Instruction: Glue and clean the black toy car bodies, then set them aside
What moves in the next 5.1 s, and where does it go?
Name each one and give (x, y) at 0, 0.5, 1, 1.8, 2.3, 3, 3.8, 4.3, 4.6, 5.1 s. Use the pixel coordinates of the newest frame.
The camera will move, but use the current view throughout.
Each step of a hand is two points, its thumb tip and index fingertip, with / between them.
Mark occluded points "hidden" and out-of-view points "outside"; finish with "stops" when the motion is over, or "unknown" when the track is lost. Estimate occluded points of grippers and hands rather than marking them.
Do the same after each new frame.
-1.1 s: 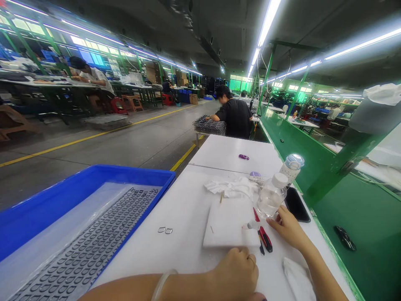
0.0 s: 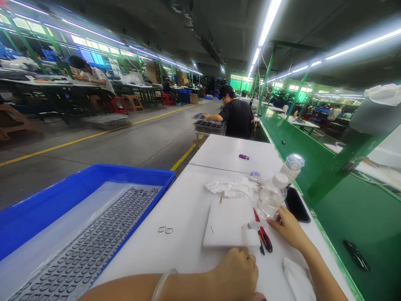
black toy car body: (357, 256) (357, 256) (357, 256) (378, 285) (252, 284) (240, 292) (239, 298) (239, 294) stops
glue syringe: (252, 225) (252, 225) (252, 225) (252, 225) (252, 225) (276, 224) (295, 277) outside outside outside
left hand: outside/(249, 273) outside/(249, 272) outside/(249, 273) outside/(245, 288) outside/(244, 282) outside/(250, 286) outside/(246, 292) outside/(244, 297) outside/(244, 294) outside/(244, 293)
right hand: (269, 218)/(270, 217) (269, 217)/(271, 218) (269, 218)/(270, 217) (368, 277)/(373, 264) (293, 296)/(280, 268) (256, 234)/(252, 239) (272, 258)/(283, 296) outside outside outside

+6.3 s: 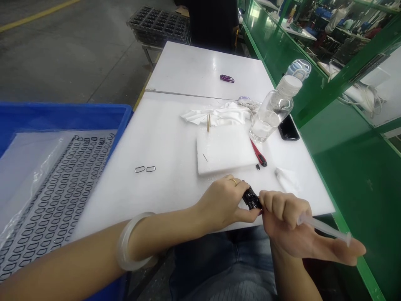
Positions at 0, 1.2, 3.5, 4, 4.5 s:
glue syringe: (310, 222) hidden (252, 144) stops
clear plastic bottle with white cap: (273, 111) (273, 111) hidden hidden (289, 117)
left hand: (257, 213)/(245, 197) (254, 222)/(244, 196) (49, 185)/(84, 175) (159, 198)/(173, 200) (186, 196)/(189, 196)

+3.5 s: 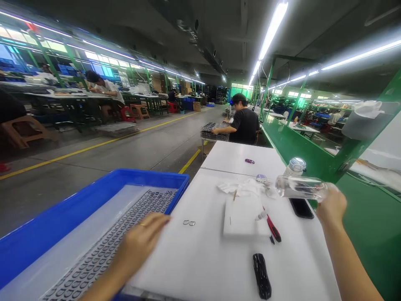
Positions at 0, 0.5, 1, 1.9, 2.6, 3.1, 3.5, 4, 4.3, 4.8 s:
small white wiping cloth: hidden hidden hidden (259, 282) (276, 276) (270, 278) (270, 277) (271, 282) (272, 281) (291, 286)
left hand: (157, 224)/(167, 221) (190, 254)/(197, 261) (211, 255)/(212, 257) (255, 270)/(253, 271) (262, 279)/(260, 273) (265, 283)/(264, 271) (259, 277)/(262, 265) (258, 292)/(263, 267) (258, 294)/(262, 267) (257, 277)/(260, 267)

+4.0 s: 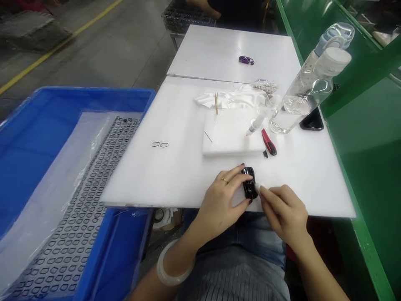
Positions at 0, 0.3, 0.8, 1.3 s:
small white wiping cloth: (259, 189) (260, 188) (280, 191) (257, 189)
left hand: (245, 195)/(252, 179) (245, 196)/(251, 179) (245, 186)/(249, 179) (234, 185)/(249, 178)
right hand: (264, 196)/(255, 189) (262, 193)/(255, 189) (282, 195)/(278, 191) (262, 197)/(251, 189)

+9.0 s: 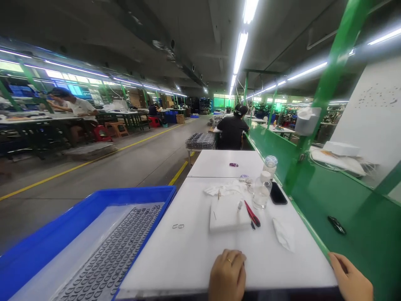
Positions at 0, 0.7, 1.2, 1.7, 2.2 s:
black toy car body: (336, 225) (336, 225) (350, 242) (249, 263) (251, 265)
left hand: (236, 264)/(246, 261) (238, 265)/(245, 265) (235, 264)/(243, 262) (245, 264)/(239, 244) (247, 279)/(250, 245)
right hand: (332, 257)/(329, 260) (334, 245)/(326, 246) (347, 236)/(349, 230) (262, 247)/(245, 242) (235, 210)/(235, 209)

